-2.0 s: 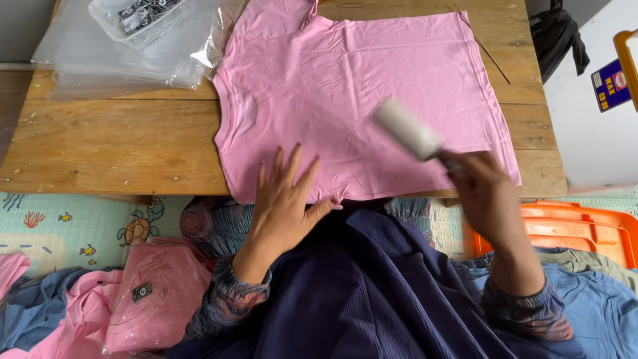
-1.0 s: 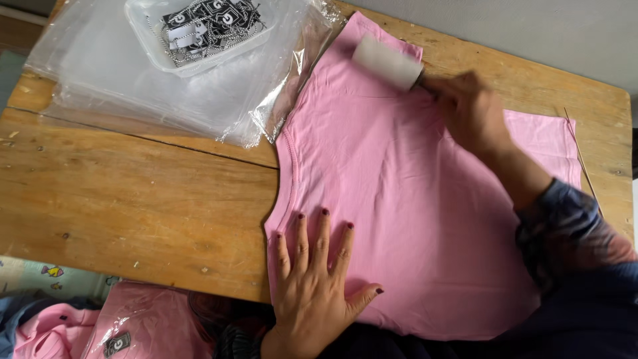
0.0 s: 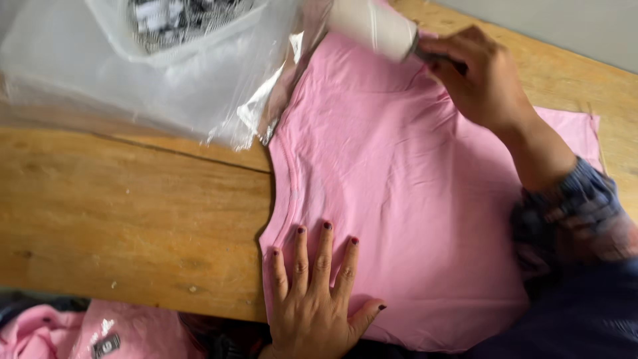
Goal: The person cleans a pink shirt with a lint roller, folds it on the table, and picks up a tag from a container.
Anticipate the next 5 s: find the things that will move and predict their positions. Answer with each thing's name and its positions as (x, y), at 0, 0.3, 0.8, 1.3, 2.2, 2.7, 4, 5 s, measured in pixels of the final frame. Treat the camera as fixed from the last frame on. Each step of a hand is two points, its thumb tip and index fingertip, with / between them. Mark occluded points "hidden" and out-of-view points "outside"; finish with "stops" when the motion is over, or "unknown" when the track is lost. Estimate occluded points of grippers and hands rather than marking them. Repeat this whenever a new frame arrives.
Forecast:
lint roller: (384, 30) (369, 34) (423, 27) (443, 148) (615, 152) (614, 191) (637, 309) (477, 302)
left hand: (384, 303)/(354, 238) (385, 303)/(355, 238) (382, 298)/(356, 235) (377, 257)/(354, 185) (388, 293)/(366, 224) (382, 285)/(367, 225) (374, 283)/(356, 222) (356, 265)/(339, 202)
right hand: (434, 65)/(423, 43) (428, 61)/(403, 41) (467, 48)/(449, 30) (480, 187)/(476, 165) (620, 186)/(627, 166) (627, 235)/(613, 220) (629, 348)/outside (513, 349)/(508, 336)

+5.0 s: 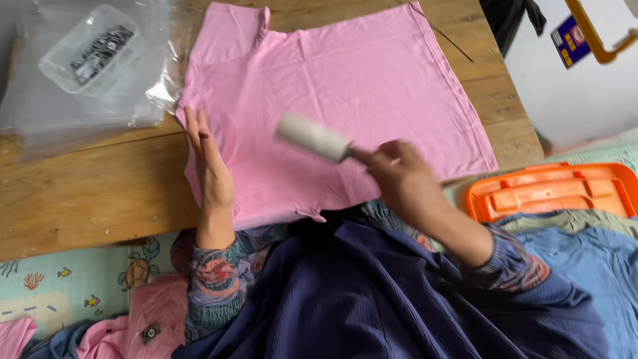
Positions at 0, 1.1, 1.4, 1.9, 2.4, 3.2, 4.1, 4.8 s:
lint roller: (322, 141) (317, 24) (348, 77) (333, 148) (441, 54) (419, 146) (475, 82) outside
left hand: (202, 132)/(186, 105) (281, 144)/(246, 112) (320, 156)/(291, 126) (262, 147)/(240, 111) (258, 158)/(238, 117) (324, 169)/(311, 131) (339, 178)/(319, 140) (343, 174)/(320, 134)
right hand: (371, 166)/(357, 156) (350, 45)/(342, 39) (389, 95)/(382, 85) (392, 164)/(382, 162) (463, 83)/(456, 80) (463, 193)/(454, 177) (488, 125)/(485, 108) (511, 11)/outside

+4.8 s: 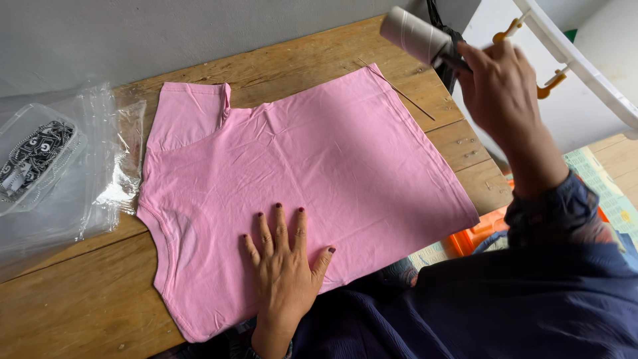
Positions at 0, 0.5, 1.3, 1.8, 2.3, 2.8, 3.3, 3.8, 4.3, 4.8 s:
pink t-shirt: (299, 194) (299, 194) (299, 194) (314, 189) (301, 170) (301, 170) (303, 188) (304, 182) (297, 156) (300, 161)
lint roller: (424, 42) (397, 38) (363, 32) stops
left hand: (331, 247)/(300, 210) (331, 249)/(297, 208) (291, 236)/(277, 194) (241, 140)/(213, 114) (249, 214)/(226, 166) (241, 353)/(210, 330) outside (152, 298)/(183, 297) (201, 201)/(202, 174) (187, 210)/(182, 188)

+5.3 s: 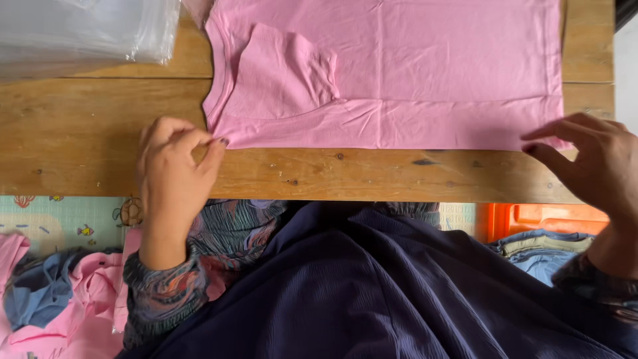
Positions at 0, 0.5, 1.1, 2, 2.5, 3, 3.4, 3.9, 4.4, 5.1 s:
pink t-shirt: (384, 70) (384, 70) (385, 59) (387, 64) (387, 64) (388, 85) (398, 72) (400, 76) (389, 69) (410, 82)
left hand: (217, 141)/(210, 142) (306, 134)/(272, 77) (332, 114)/(267, 69) (328, 104)/(294, 43) (331, 51)/(318, 14) outside outside (248, 52)/(255, 37) outside/(223, 35) (334, 40)/(343, 7)
right hand: (522, 146)/(527, 139) (458, 142)/(455, 88) (289, 45)/(293, 43) (475, 55)/(465, 2) (516, 78)/(529, 23) outside outside (531, 44)/(538, 31) (555, 55)/(560, 29) (555, 23)/(553, 15)

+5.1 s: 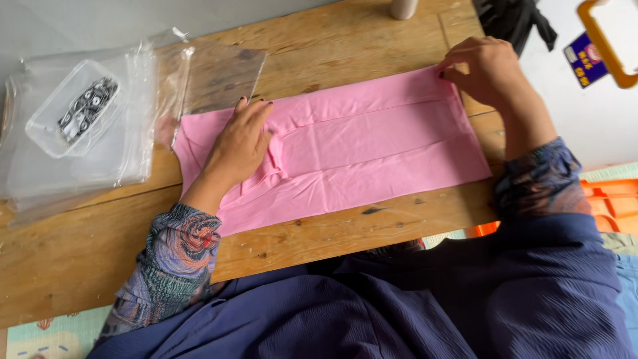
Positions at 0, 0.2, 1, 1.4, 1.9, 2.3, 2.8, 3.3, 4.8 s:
pink t-shirt: (334, 148) (339, 142) (345, 147) (336, 143) (337, 148) (326, 148) (313, 153) (216, 218) (232, 175)
thin wooden stick: (444, 35) (444, 35) (444, 35) (445, 44) (430, 57) stops
left hand: (269, 130)/(271, 105) (295, 137)/(290, 112) (415, 120)/(405, 73) (451, 114)/(435, 75) (460, 103)/(435, 72) (485, 160)/(471, 109) (477, 174)/(485, 182) (278, 196)/(291, 189) (227, 168)/(206, 124)
right hand: (445, 71)/(441, 66) (446, 65)/(443, 64) (453, 63)/(438, 65) (464, 59)/(453, 52) (437, 62)/(429, 62) (432, 68)/(426, 60) (441, 68)/(441, 64) (308, 28)/(300, 28) (254, 174)/(243, 126)

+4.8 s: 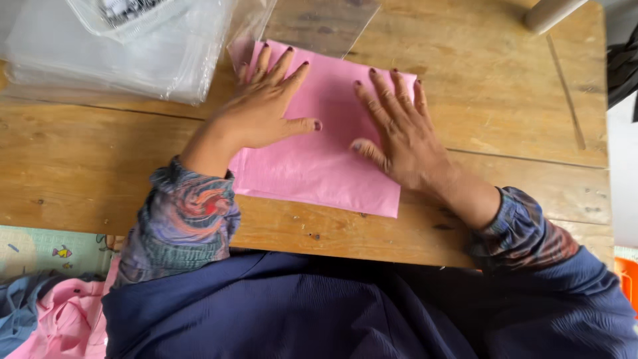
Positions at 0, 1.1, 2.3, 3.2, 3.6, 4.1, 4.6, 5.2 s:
pink t-shirt: (324, 135) (324, 126) (342, 172) (440, 134) (421, 128) stops
clear plastic container of tags: (130, 12) (130, 12) (130, 12) (130, 12) (130, 12) (130, 12) (130, 12) outside
left hand: (320, 125)/(307, 61) (295, 155)/(286, 116) (272, 155)/(278, 141) (350, 59)/(336, 12) (415, 122)/(401, 60) (431, 193)/(421, 121) (295, 22)/outside (263, 9)/(263, 5)
right hand: (353, 143)/(358, 82) (405, 79)/(414, 76) (366, 139)/(363, 130) (402, 283)/(380, 258) (426, 106)/(436, 55) (422, 137)/(427, 89) (424, 135)/(428, 87) (441, 117)/(443, 79)

